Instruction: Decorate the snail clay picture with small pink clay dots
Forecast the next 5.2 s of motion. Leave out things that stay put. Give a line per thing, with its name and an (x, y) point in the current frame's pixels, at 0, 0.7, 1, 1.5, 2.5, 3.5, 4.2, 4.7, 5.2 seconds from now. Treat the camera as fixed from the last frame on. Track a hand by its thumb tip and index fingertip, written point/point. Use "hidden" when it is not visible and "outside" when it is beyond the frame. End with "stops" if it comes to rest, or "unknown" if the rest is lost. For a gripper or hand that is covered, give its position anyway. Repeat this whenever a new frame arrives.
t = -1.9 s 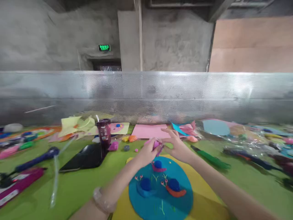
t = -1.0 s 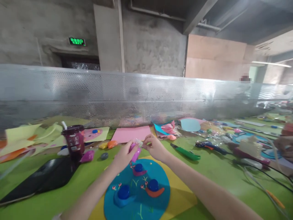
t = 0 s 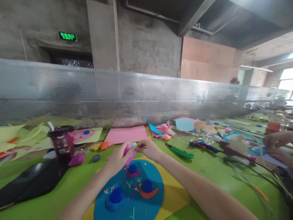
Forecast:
purple clay packet: (130, 158) (129, 161) (131, 158) (139, 145) (142, 144) stops
left hand: (132, 147)/(133, 146) (134, 149)/(135, 143) (134, 150)/(136, 143) (131, 146)/(131, 137) (117, 157)/(117, 153) (118, 158)/(118, 154) (114, 155)/(113, 151) (91, 139)/(87, 135) (71, 137)/(64, 133)
right hand: (132, 148)/(132, 145) (130, 148)/(130, 146) (130, 147)/(130, 145) (142, 135)/(142, 133) (145, 140)/(144, 138) (142, 149)/(143, 144) stops

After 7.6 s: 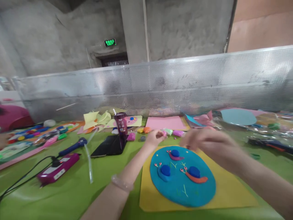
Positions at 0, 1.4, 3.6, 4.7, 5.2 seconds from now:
small pink clay lump: (164, 134) (182, 146) stops
left hand: (167, 135)/(166, 133) (184, 142)/(183, 149) unknown
right hand: (185, 141)/(181, 137) (187, 143)/(185, 146) (188, 146)/(185, 144) (186, 146)/(184, 145) (186, 143)/(185, 144)

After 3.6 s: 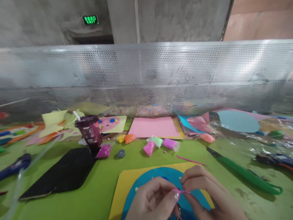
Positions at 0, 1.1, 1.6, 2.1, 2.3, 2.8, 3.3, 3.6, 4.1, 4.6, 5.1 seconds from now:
small pink clay lump: (177, 193) (178, 193) (176, 190) (174, 188) (174, 189) (175, 193) (176, 195) (176, 195) (178, 196) (182, 204) (182, 203)
tiny pink clay dot: hidden hidden (187, 191) (187, 176) (193, 180) (194, 194) (195, 192) stops
right hand: (188, 189)/(185, 193) (185, 191)/(182, 196) (186, 193)/(184, 193) (187, 172)/(190, 178) (192, 175)/(195, 184) (195, 190)/(196, 200) (199, 189)/(198, 199) (198, 188)/(197, 198) (189, 195)/(180, 186) (192, 204)/(183, 208) (192, 201)/(183, 199)

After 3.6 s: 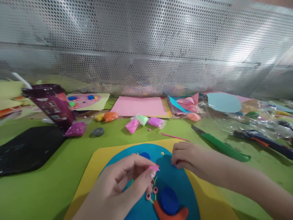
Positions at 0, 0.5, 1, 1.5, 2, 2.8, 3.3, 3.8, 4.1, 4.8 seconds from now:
small pink clay lump: (154, 169) (156, 171) (159, 178) (160, 177) (159, 178) (159, 177) (159, 176) stops
left hand: (155, 165)/(158, 173) (158, 168)/(160, 176) (162, 175)/(163, 184) (162, 174)/(162, 181) (161, 174)/(161, 182) (161, 173)/(162, 182) (161, 172)/(161, 181) (161, 173)/(162, 182) (161, 173)/(162, 182) (160, 171)/(160, 180)
right hand: (179, 161)/(177, 169) (168, 170)/(160, 161) (171, 178)/(160, 183) (172, 175)/(161, 174) (172, 179)/(158, 178) (168, 179)/(162, 180) (168, 179)/(155, 173) (168, 172)/(162, 179) (166, 177)/(155, 180) (173, 173)/(159, 177)

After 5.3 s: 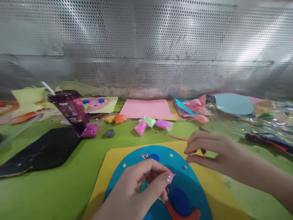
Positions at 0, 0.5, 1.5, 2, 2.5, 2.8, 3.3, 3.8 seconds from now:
small pink clay lump: (170, 177) (169, 176) (170, 177) (174, 184) (177, 189) (178, 187) (177, 192) (177, 185)
left hand: (173, 170)/(173, 181) (170, 169)/(170, 180) (172, 171)/(171, 181) (176, 179)/(177, 188) (180, 183)/(179, 194) (179, 180)/(176, 188) (181, 189)/(179, 195) (180, 182)/(177, 189)
right hand: (189, 158)/(189, 159) (192, 163)/(194, 171) (193, 151)/(184, 150) (190, 190)/(178, 188) (188, 190)/(179, 193) (192, 187)/(181, 181) (195, 202)/(176, 193) (189, 183)/(179, 187)

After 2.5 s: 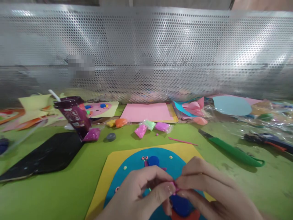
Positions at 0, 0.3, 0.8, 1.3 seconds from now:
left hand: (177, 181)/(177, 193) (176, 179)/(174, 187) (178, 187)/(176, 194) (177, 181)/(175, 188)
right hand: (183, 187)/(176, 190) (187, 183)/(177, 179) (190, 196)/(172, 189) (185, 181)/(175, 184)

